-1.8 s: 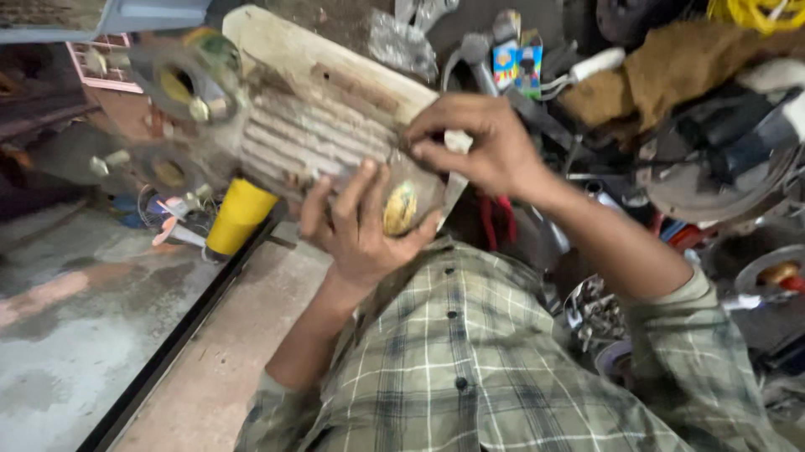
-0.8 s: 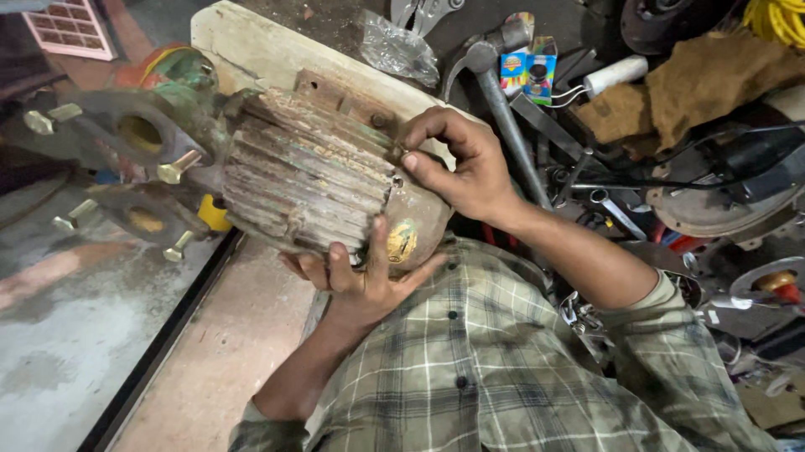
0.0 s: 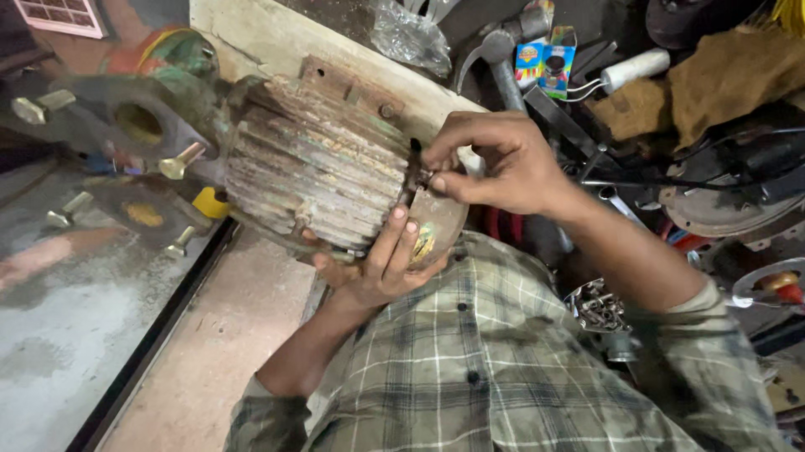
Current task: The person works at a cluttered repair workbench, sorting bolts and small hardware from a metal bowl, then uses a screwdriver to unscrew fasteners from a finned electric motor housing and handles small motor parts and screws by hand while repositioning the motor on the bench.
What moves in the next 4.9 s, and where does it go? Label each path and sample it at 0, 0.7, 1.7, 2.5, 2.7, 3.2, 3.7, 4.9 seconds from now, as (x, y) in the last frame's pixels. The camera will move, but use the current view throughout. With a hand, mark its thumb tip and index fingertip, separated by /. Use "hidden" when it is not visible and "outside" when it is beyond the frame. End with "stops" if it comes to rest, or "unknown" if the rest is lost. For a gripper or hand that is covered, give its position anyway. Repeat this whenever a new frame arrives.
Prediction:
right hand: (439, 181)/(434, 161) (434, 190)/(420, 177) (433, 188)/(421, 170) (433, 192)/(421, 172) (431, 191)/(421, 173) (430, 189)/(418, 170) (420, 188)/(420, 169) (428, 187)/(414, 170)

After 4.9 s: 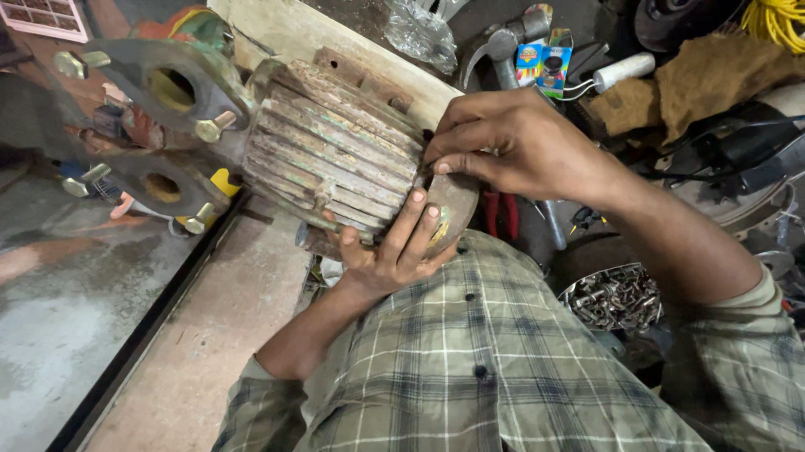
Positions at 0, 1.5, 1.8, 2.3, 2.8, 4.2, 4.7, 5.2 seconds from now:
finned electric pump motor on white base: (333, 151) (333, 149) (333, 147) (333, 145) (333, 145) (329, 144) (342, 157) (342, 168)
left hand: (458, 236)/(438, 208) (451, 232)/(438, 204) (451, 229)/(438, 205) (452, 237)/(438, 207) (456, 240)/(442, 208) (449, 222)/(432, 191) (447, 215)/(412, 175) (447, 200)/(413, 168)
right hand: (445, 173)/(431, 157) (450, 168)/(439, 149) (448, 166)/(434, 152) (449, 168)/(440, 153) (445, 171)/(438, 151) (482, 176)/(452, 126) (437, 202)/(432, 121) (442, 193)/(446, 106)

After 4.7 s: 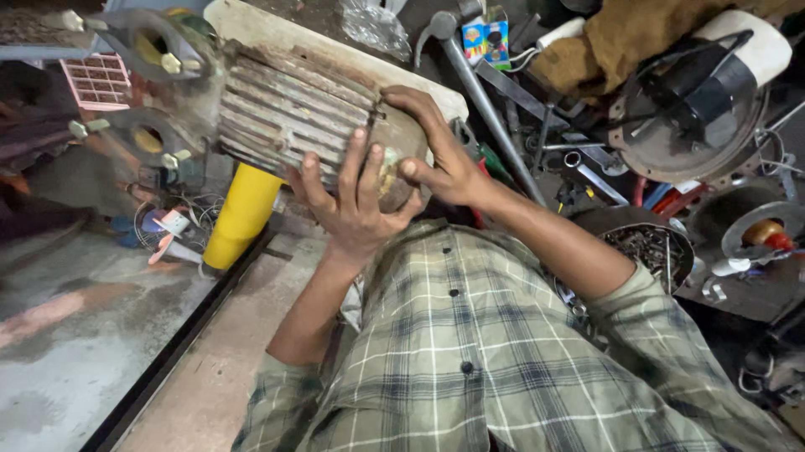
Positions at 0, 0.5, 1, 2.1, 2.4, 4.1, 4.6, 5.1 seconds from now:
finned electric pump motor on white base: (298, 113) (297, 119) (290, 129) (335, 127) stops
metal bowl of bolts: (635, 251) (635, 251) (635, 251) (609, 231) (596, 229) outside hidden hidden
left hand: (417, 185)/(376, 145) (414, 170)/(374, 136) (405, 176)/(365, 139) (601, 207)/(574, 203) (572, 209)/(546, 211) unknown
right hand: (400, 166)/(390, 97) (404, 157)/(401, 82) (649, 272)/(672, 250) (642, 259)/(609, 262) (638, 251)/(616, 249) outside (494, 128)/(482, 89) (466, 142)/(462, 120)

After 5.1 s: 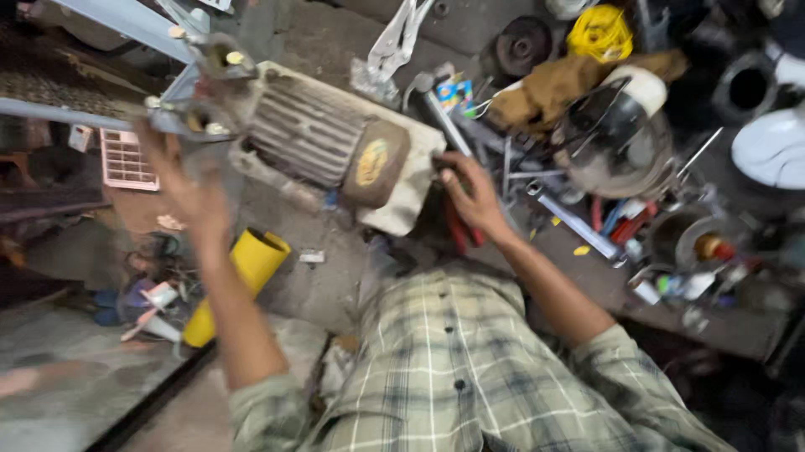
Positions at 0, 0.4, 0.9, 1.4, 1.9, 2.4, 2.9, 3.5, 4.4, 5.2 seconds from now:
finned electric pump motor on white base: (302, 132) (323, 139) (322, 135) (331, 140) (285, 162) (289, 179) (332, 142) (451, 137) stops
red-handled pliers: (458, 216) (451, 193) (485, 185) (478, 196) stops
left hand: (220, 159)/(138, 132) (259, 121)/(179, 82) (259, 122)/(173, 88) (283, 141)/(180, 100) (220, 98)/(191, 78) (224, 102)/(195, 67) (330, 62)/(308, 18) (250, 101)/(235, 73) (357, 194)/(289, 182) (389, 191)/(327, 186)
right hand: (443, 178)/(439, 163) (441, 210)/(469, 183) (450, 182)/(460, 164) (435, 156)/(447, 158) (411, 219)/(402, 237) (377, 242)/(375, 252) (361, 247)/(357, 262) (463, 245)/(467, 237) (613, 226)/(655, 210) (646, 222)/(655, 217)

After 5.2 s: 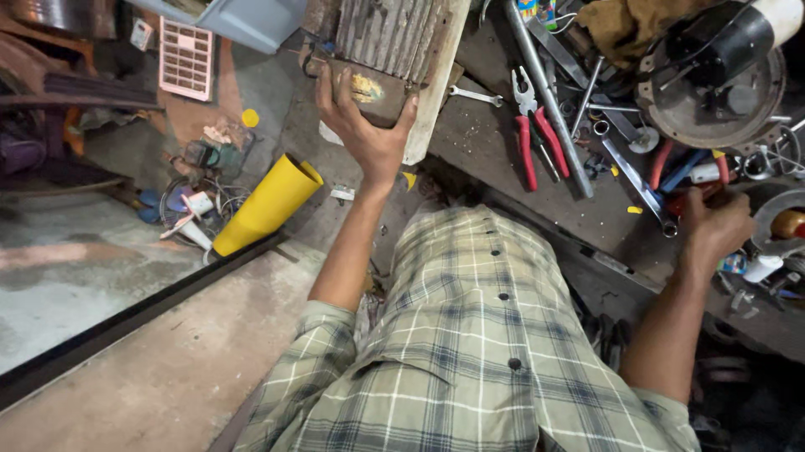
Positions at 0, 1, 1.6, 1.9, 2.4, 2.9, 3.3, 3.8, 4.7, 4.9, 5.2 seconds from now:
small metal screw: hidden hidden hidden (496, 77) (483, 91) (467, 90) (467, 90) (464, 90) (450, 88) (459, 88) (460, 85)
long orange-handled screwdriver: (686, 201) outside (685, 156) (626, 145) (603, 143) (588, 146) (599, 143) (598, 142) (583, 144) (590, 139) (590, 139)
left hand: (413, 96)/(346, 72) (487, 99)/(429, 70) (508, 86)/(442, 65) (481, 84)/(418, 66) (475, 79)/(419, 67) (465, 85)/(419, 73) (464, 84)/(414, 73) (468, 77)/(407, 69) (460, 75)/(400, 68) (469, 77)/(405, 66) (467, 72)/(404, 62)
right hand: (696, 192)/(708, 189) outside/(791, 289) (737, 221)/(759, 185) (690, 202)/(699, 166) (673, 190)/(676, 157) (658, 197)/(662, 163) (675, 189)/(667, 153) (671, 190)/(692, 159) (662, 181)/(655, 181) (675, 193)/(689, 151) (671, 174)/(642, 154)

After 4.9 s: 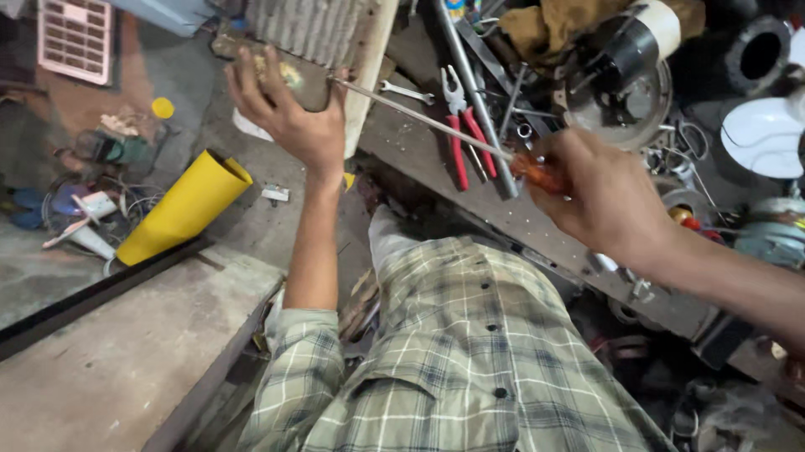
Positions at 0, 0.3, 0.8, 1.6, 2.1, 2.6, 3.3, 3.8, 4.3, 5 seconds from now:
long orange-handled screwdriver: (463, 136) (456, 134) (456, 140) (452, 147) (410, 169) (562, 195) (430, 198) (417, 197) (418, 199) (452, 126)
left hand: (346, 67)/(268, 48) (342, 61)/(268, 45) (350, 66)/(272, 47) (332, 95)/(268, 66) (346, 123)/(380, 149) (326, 165)/(330, 168) (452, 208)/(451, 186) (437, 205)/(435, 183) (468, 212)/(466, 196) (333, 79)/(244, 39)
right hand: (536, 189)/(546, 150) (527, 170)/(499, 149) (524, 182)/(516, 165) (520, 190)/(496, 181) (476, 214)/(449, 206) (551, 209)/(549, 175) (520, 212)/(510, 180) (516, 201)/(502, 174) (490, 219)/(477, 188) (519, 170)/(516, 139)

